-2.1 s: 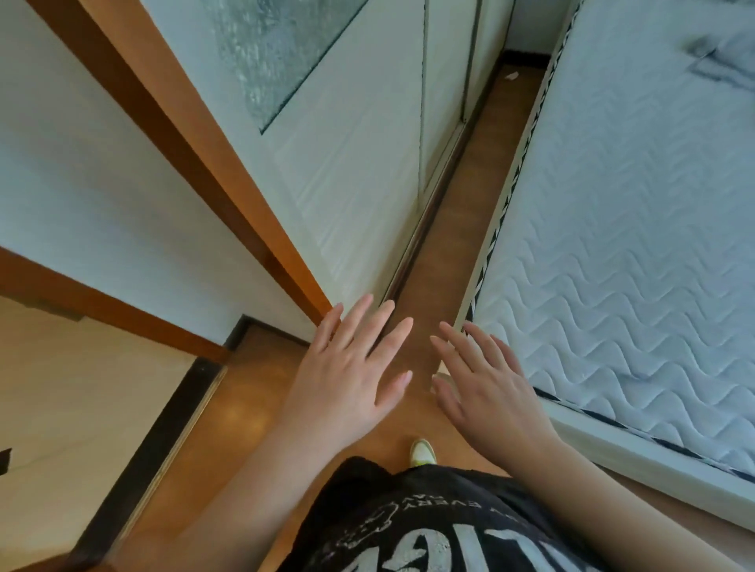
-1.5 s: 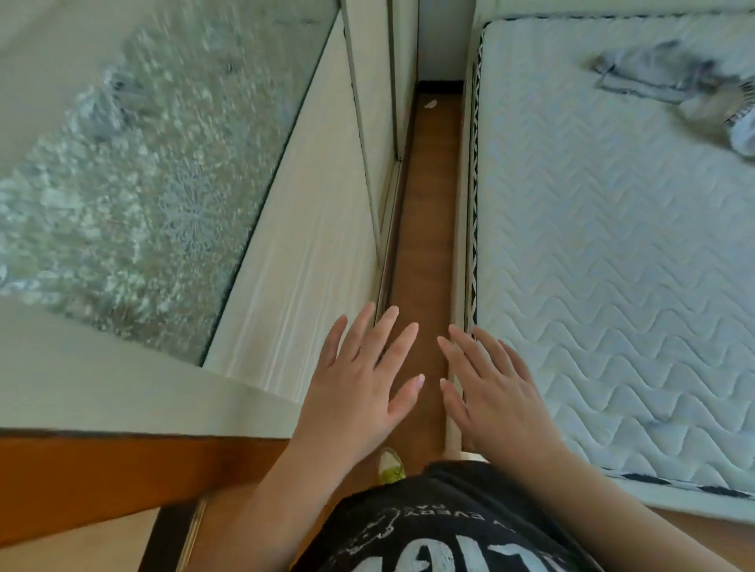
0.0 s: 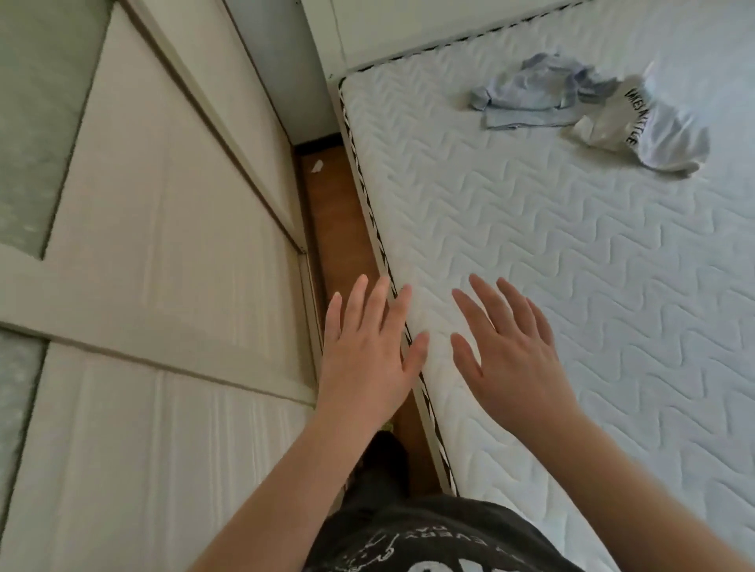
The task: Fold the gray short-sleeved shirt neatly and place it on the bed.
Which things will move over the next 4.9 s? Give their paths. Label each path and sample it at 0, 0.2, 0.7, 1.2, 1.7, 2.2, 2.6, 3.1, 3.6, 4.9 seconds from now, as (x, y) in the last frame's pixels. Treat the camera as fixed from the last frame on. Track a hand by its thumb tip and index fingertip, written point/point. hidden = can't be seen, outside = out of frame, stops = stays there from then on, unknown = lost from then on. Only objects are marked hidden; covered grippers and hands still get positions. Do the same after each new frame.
gray short-sleeved shirt with plaid collar: (537, 92) (537, 92) (537, 92) (537, 92) (537, 92) (537, 92) (537, 92) (537, 92) (537, 92) (509, 90)
left hand: (424, 326)/(404, 285) (446, 231)/(438, 206) (501, 172)/(514, 149) (487, 135)/(504, 97) (397, 59)/(410, 30) (411, 27)/(431, 13) (409, 18)/(423, 6) outside (457, 40)/(474, 38) (474, 97)/(474, 98)
right hand: (455, 331)/(459, 289) (464, 262)/(475, 229) (536, 198)/(560, 182) (523, 151)/(544, 132) (424, 67)/(450, 55) (425, 47)/(455, 38) (437, 15)/(462, 0) (442, 7)/outside (475, 34)/(500, 19) (494, 120)/(506, 111)

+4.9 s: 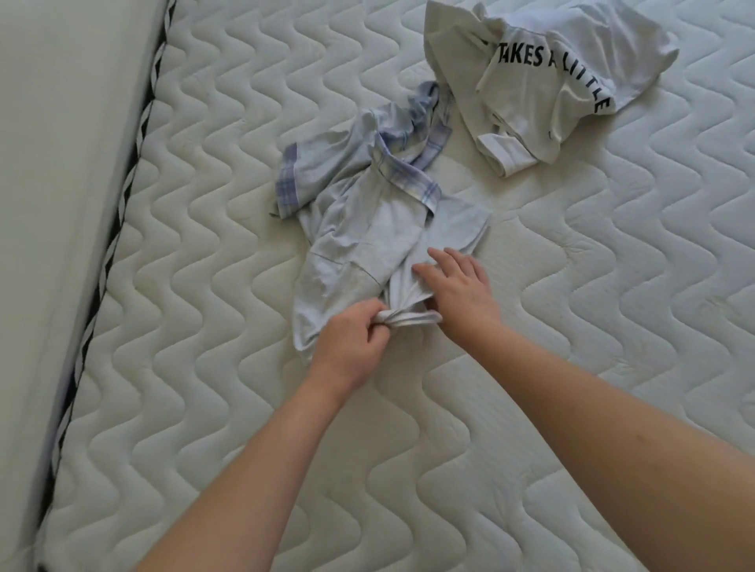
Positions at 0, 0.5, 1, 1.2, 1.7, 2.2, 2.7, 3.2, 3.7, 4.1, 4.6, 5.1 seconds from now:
gray short-sleeved shirt with plaid collar: (372, 230) (375, 366) (451, 554) outside (467, 563) (477, 476) outside outside outside outside outside (610, 475)
left hand: (377, 324)/(385, 328) (393, 512)/(354, 505) (267, 523)/(307, 504) (203, 545)/(257, 540) outside unknown
right hand: (430, 293)/(416, 261) (481, 416)/(477, 405) (592, 523)/(603, 534) outside outside unknown

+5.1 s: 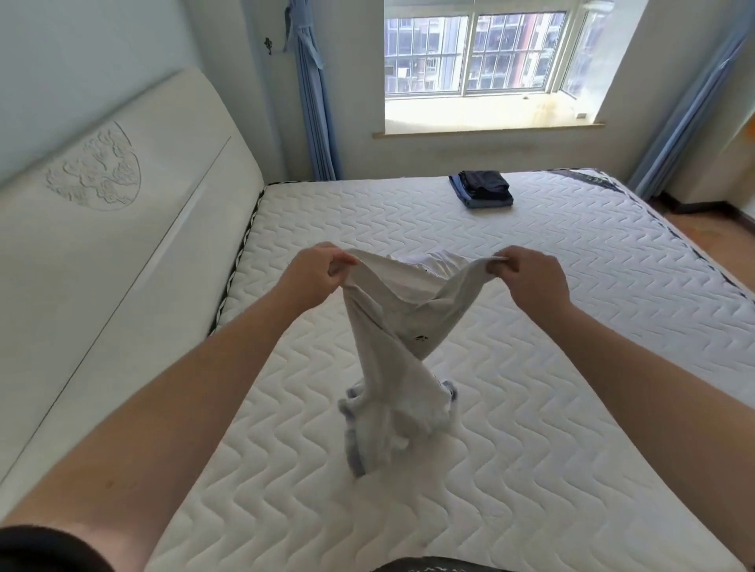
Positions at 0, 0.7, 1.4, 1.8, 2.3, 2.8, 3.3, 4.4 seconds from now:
gray short-sleeved shirt with plaid collar: (399, 348) (406, 379) (400, 423) (400, 433) (404, 435) (396, 387) (383, 225) (398, 370)
left hand: (344, 271)/(355, 262) (335, 360)/(313, 370) (303, 497)/(309, 493) (318, 491)/(315, 511) (304, 510)/(300, 529) (319, 354)/(321, 356) (251, 135)/(253, 133) (280, 450)/(278, 452)
right hand: (492, 263)/(490, 262) (507, 342)/(508, 344) (502, 469)/(502, 466) (492, 484)/(492, 491) (509, 491)/(507, 500) (467, 353)/(463, 358) (509, 122)/(510, 127) (532, 453)/(539, 459)

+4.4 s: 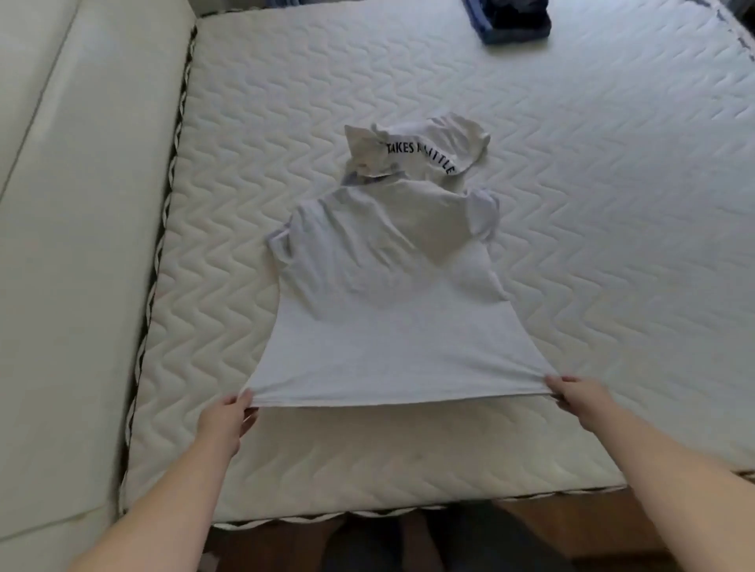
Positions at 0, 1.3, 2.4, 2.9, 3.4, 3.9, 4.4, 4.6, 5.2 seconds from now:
gray short-sleeved shirt with plaid collar: (389, 289) (396, 351) (405, 345) (417, 322) (431, 313) (432, 315) (432, 319) (433, 318) (443, 321)
left hand: (251, 393)/(248, 398) (272, 510)/(266, 509) (439, 303)/(439, 286) (465, 243)/(464, 236) (477, 234)/(473, 238) (472, 232)/(471, 236) (491, 243)/(491, 245) (505, 254)/(494, 247) (528, 262)/(524, 259)
right hand: (548, 383)/(553, 386) (545, 503)/(552, 495) (504, 308)/(513, 298) (496, 257)/(509, 250) (537, 283)/(546, 297) (543, 282)/(545, 289) (534, 309)/(543, 319) (537, 303)/(545, 314) (526, 279)/(539, 277)

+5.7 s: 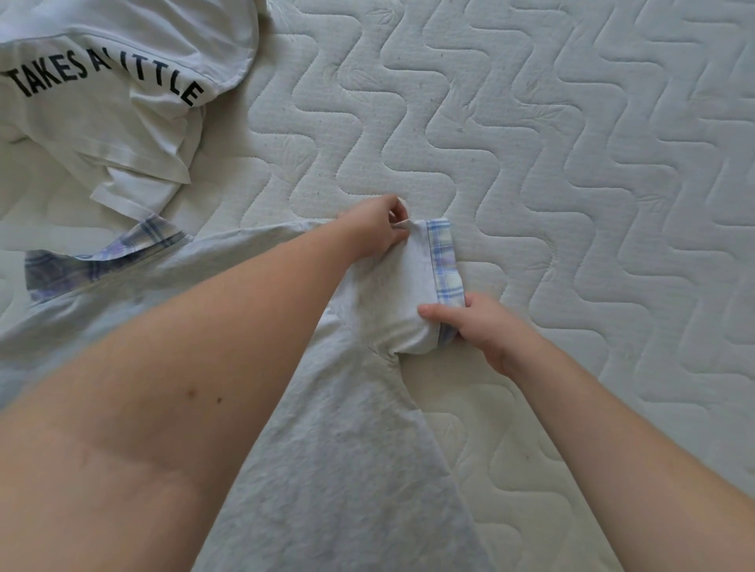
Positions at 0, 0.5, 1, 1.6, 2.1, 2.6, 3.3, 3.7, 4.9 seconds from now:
gray short-sleeved shirt with plaid collar: (283, 430) (281, 442) (298, 451) (224, 475) (209, 495) (174, 508) (107, 509) (118, 508) (100, 534)
left hand: (409, 229)/(401, 223) (418, 238)/(408, 228) (422, 243)/(408, 218) (176, 397)/(163, 349) (54, 470)/(26, 429) (64, 462)/(49, 421) outside outside outside
right hand: (418, 310)/(420, 310) (462, 312)/(472, 342) (389, 346)/(409, 304) (383, 344)/(410, 297) (107, 420)/(114, 366) outside (1, 426)/outside (5, 429)/outside (4, 425)/outside

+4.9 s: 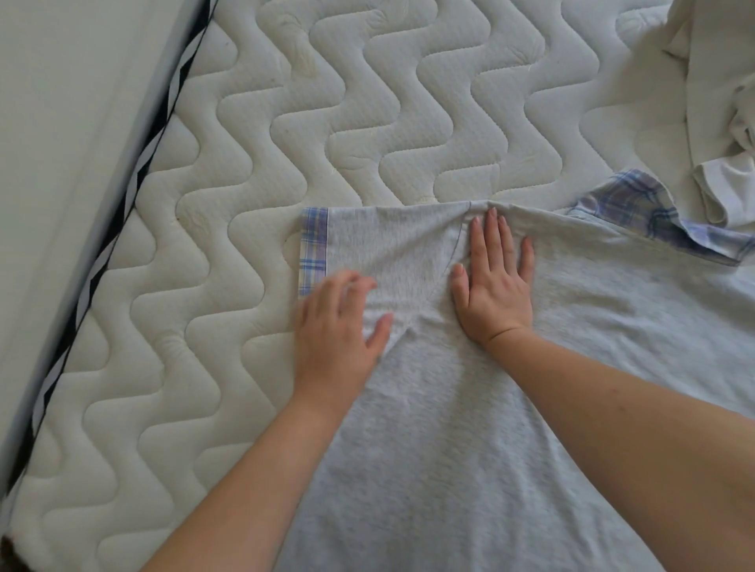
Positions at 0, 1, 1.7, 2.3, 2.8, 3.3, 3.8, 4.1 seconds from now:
gray short-sleeved shirt with plaid collar: (543, 448) (539, 438) (535, 456) (583, 496) (608, 498) (600, 462) (613, 458) (618, 460)
left hand: (386, 310)/(367, 280) (392, 356)/(386, 310) (401, 361)/(387, 309) (411, 339)/(399, 329) (535, 398)/(537, 387) (517, 227)/(544, 225) (528, 224)/(521, 202) (522, 216)/(525, 199)
right hand: (460, 263)/(481, 220) (416, 219)/(417, 177) (429, 237)/(405, 227) (496, 237)/(475, 251) (555, 263)/(571, 254) (542, 259)/(532, 269) (573, 346)/(567, 319) (614, 342)/(603, 335)

